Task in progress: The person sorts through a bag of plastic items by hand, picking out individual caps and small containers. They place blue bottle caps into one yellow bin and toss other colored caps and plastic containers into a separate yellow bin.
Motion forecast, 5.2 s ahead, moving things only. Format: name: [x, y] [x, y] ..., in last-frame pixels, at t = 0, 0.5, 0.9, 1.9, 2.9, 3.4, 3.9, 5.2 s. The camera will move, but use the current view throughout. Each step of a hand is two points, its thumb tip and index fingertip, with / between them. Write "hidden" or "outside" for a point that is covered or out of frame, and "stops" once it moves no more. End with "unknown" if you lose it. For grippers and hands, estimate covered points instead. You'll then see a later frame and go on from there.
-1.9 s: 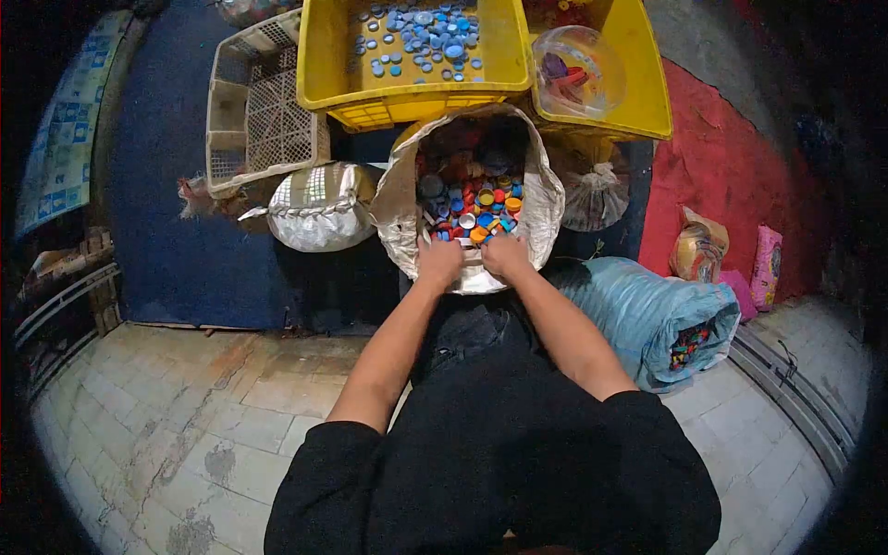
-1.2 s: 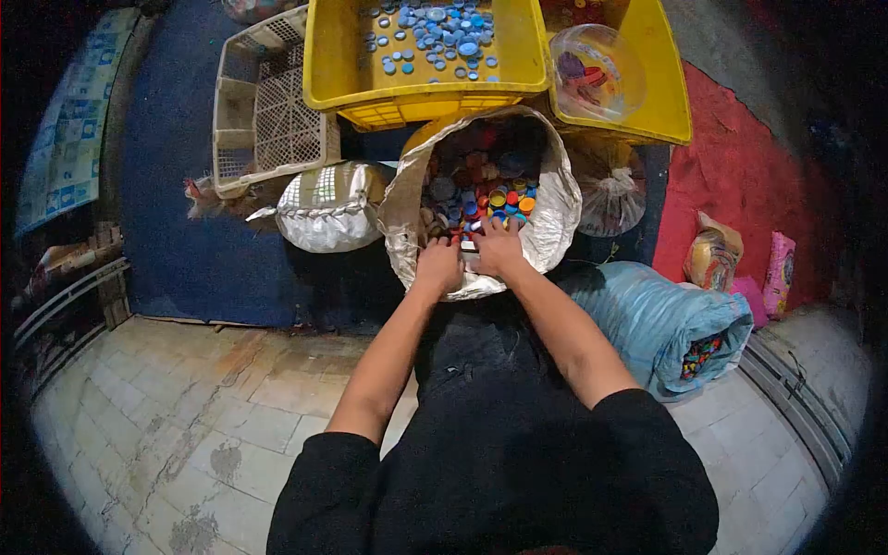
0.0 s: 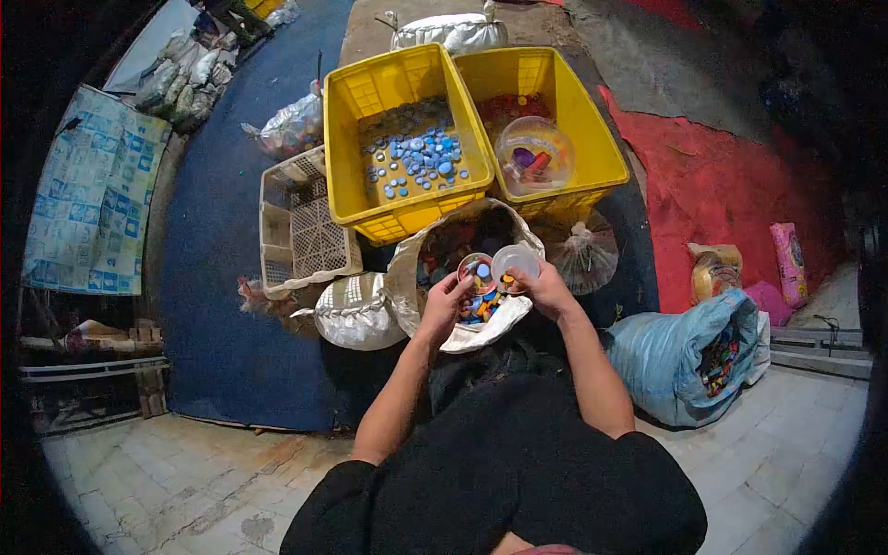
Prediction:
small translucent plastic cup: [516, 265] [498, 287] [509, 263] [516, 158] stops
clear round plastic lid: [476, 271] [493, 284] [510, 257] hidden hidden hidden hidden hidden
left hand: [468, 275]/[475, 273] [489, 288]/[493, 283] [505, 258]/[504, 250] [491, 336]/[484, 332] [500, 337]/[489, 341] [469, 309]/[466, 303] [454, 297]/[456, 296] [455, 299]/[453, 298]
right hand: [511, 270]/[508, 263] [499, 281]/[495, 276] [520, 258]/[518, 255] [484, 291]/[488, 282] [478, 274]/[482, 267] [497, 317]/[506, 305] [481, 284]/[487, 278] [484, 280]/[484, 298]

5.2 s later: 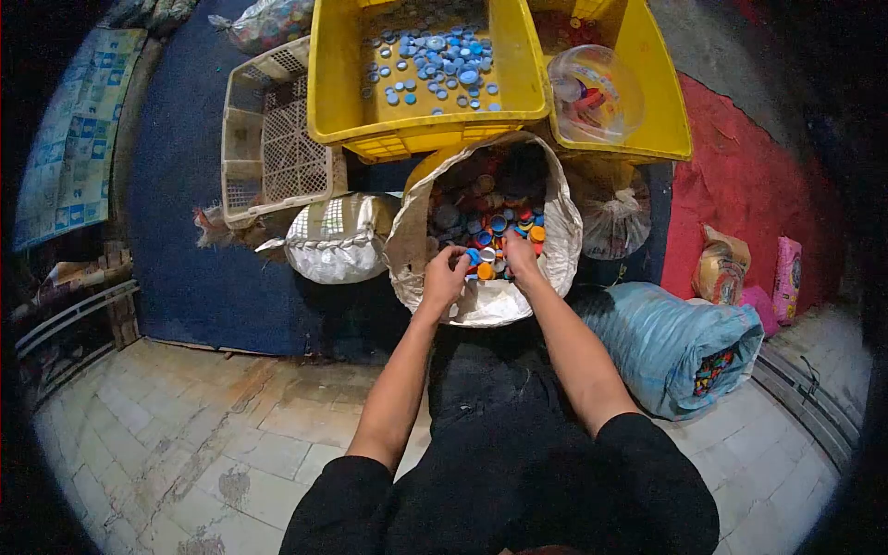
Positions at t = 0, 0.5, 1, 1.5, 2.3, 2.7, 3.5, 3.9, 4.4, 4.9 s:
blue bottle cap: [472, 257] [460, 258] [458, 261] [450, 221] hidden hidden hidden hidden hidden hidden
light blue bottle cap: hidden hidden hidden hidden hidden hidden hidden [441, 265] [422, 289] [420, 271]
left hand: [468, 258]/[465, 254] [456, 260]/[454, 256] [456, 261]/[456, 250] [445, 213]/[454, 206] [455, 282]/[451, 254] [426, 302]/[432, 288] [452, 266]/[453, 264] [446, 266]/[445, 264] [424, 296]/[416, 286] [421, 269]/[420, 264]
right hand: [503, 232]/[499, 253] [491, 234]/[496, 233] [508, 235]/[506, 238] [504, 192]/[492, 203] [497, 265]/[500, 256] [486, 291]/[487, 290] [479, 260]/[490, 253] [474, 268]/[483, 263] [453, 263]/[455, 261] [470, 245]/[474, 251]

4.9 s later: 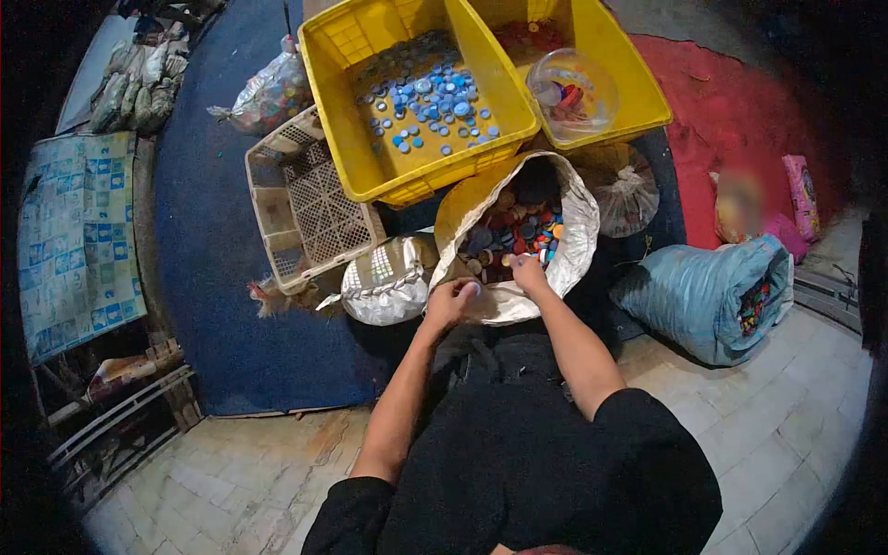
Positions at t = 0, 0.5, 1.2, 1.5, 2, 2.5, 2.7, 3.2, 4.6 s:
light blue bottle cap: [475, 289] [534, 246] [493, 255] [506, 264] [498, 271] hidden hidden hidden hidden
light blue bottle cap: [534, 262] [545, 251] [578, 220] [586, 256] [551, 267] hidden hidden hidden hidden
left hand: [475, 286]/[472, 283] [525, 246]/[534, 254] [511, 242]/[509, 236] [500, 249]/[515, 242] [490, 262]/[497, 253] [398, 189]/[416, 172] [442, 246]/[453, 237] [486, 286]/[490, 283] [499, 275]/[481, 276]
right hand: [508, 256]/[513, 261] [545, 265]/[548, 245] [579, 222]/[564, 225] [589, 245]/[572, 245] [552, 239]/[534, 253] [553, 150]/[532, 142] [544, 217]/[536, 215] [518, 259]/[520, 245] [520, 229]/[519, 230]

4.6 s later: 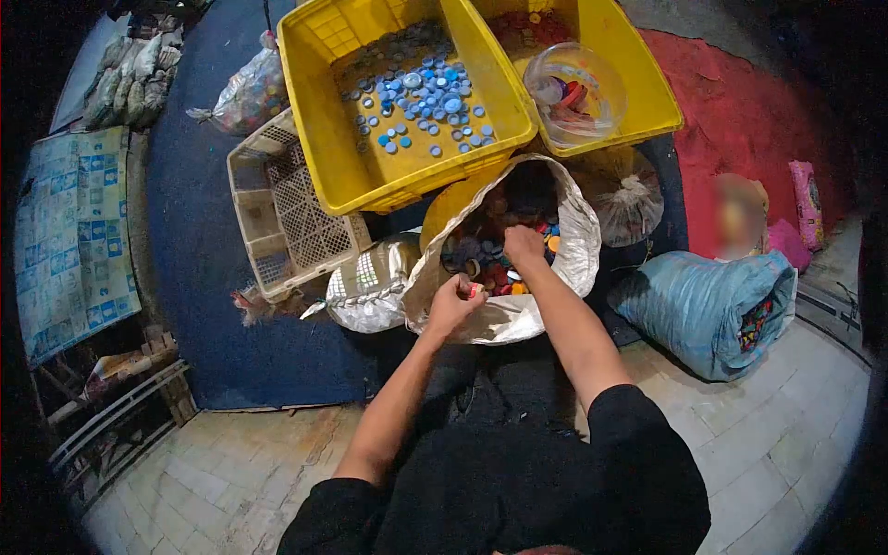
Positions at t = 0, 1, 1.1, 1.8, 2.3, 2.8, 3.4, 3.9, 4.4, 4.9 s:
red bottle cap: [476, 289] [491, 289] [501, 297] [474, 305] [521, 335] [508, 317] [509, 292] [579, 73] hidden hidden
red bottle cap: hidden [516, 290] [525, 296] [547, 287] [551, 325] [557, 306] [516, 284] [589, 79] hidden hidden
left hand: [485, 295]/[466, 295] [506, 300]/[492, 280] [515, 312]/[500, 287] [471, 296]/[475, 285] [526, 350]/[520, 321] [518, 330]/[507, 302] [515, 313]/[508, 284] [581, 92]/[537, 57] [492, 246]/[486, 238] [497, 351]/[485, 336]
right hand: [511, 241]/[511, 241] [516, 284]/[519, 283] [521, 298]/[520, 296] [537, 302]/[547, 277] [523, 333]/[521, 324] [560, 269]/[533, 287] [518, 280]/[503, 268] [623, 83]/[607, 72] [560, 235]/[557, 231] [523, 287]/[519, 275]

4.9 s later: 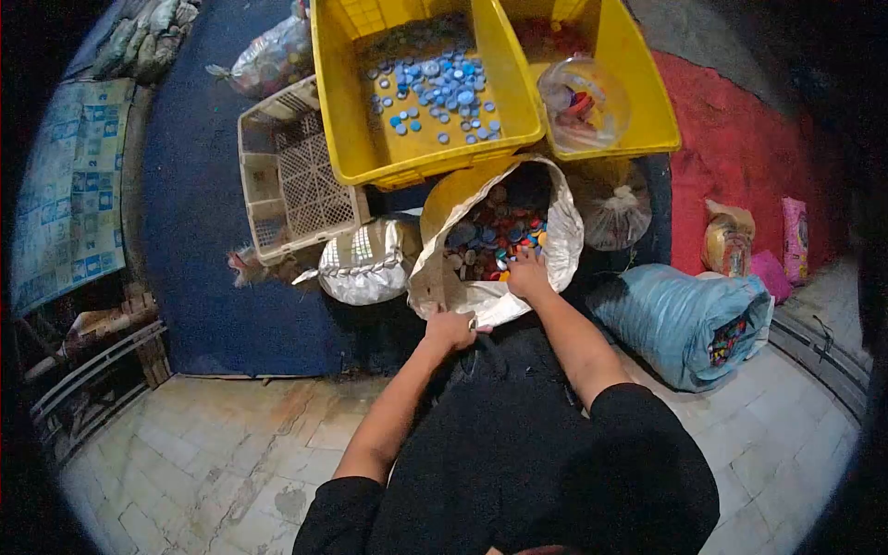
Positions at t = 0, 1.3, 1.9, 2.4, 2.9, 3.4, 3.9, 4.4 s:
pale blue bottle cap: hidden [482, 250] [487, 256] [483, 262] [502, 275] hidden hidden hidden
pale blue bottle cap: hidden [522, 233] [513, 263] [523, 274] [515, 270] hidden hidden hidden
left hand: [482, 331]/[472, 316] [477, 250]/[478, 253] [478, 255]/[495, 259] [481, 260]/[484, 267] [506, 283]/[487, 278] [386, 143]/[389, 134] [482, 301]/[474, 276] [492, 320]/[491, 313]
right hand: [512, 274]/[509, 263] [524, 236]/[527, 232] [518, 251]/[507, 256] [533, 262]/[519, 268] [521, 258]/[517, 267] [493, 131]/[499, 124] [521, 289]/[522, 276] [531, 296]/[545, 292]

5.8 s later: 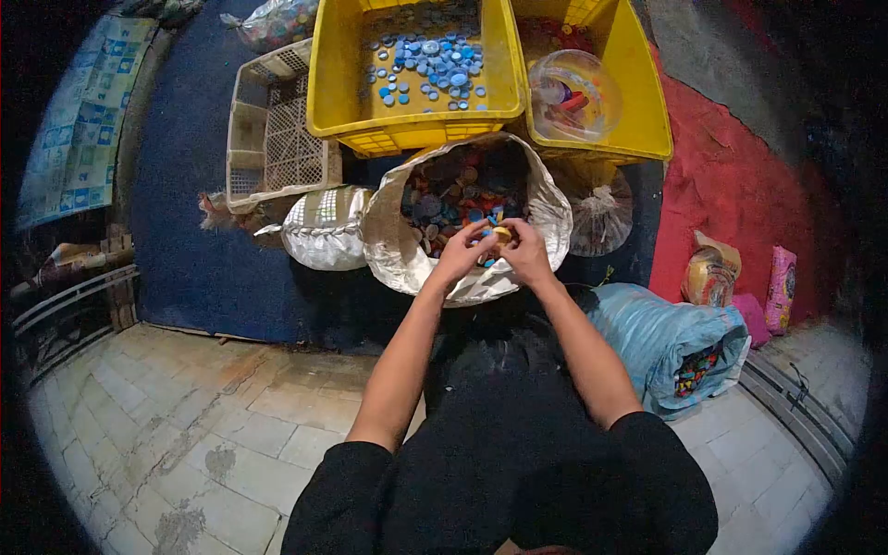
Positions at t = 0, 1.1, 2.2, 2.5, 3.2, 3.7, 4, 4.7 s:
small yellow cap: [501, 233] [402, 277] [428, 206] [416, 203] [410, 244] [372, 256] [355, 241] [380, 237]
tan plastic cap: hidden hidden [484, 213] [447, 219] [431, 257] [385, 265] [369, 243] [396, 240]
left hand: [492, 237]/[491, 233] [409, 284]/[404, 271] [427, 217]/[436, 199] [416, 216]/[429, 198] [409, 269]/[429, 231] [374, 275]/[390, 247] [359, 254]/[367, 233] [379, 242]/[390, 227]
right hand: [494, 243]/[502, 226] [479, 203]/[477, 194] [471, 233]/[487, 204] [439, 238]/[468, 206] [417, 282]/[443, 242] [382, 293]/[395, 244] [459, 209]/[467, 201] [441, 228]/[441, 222]

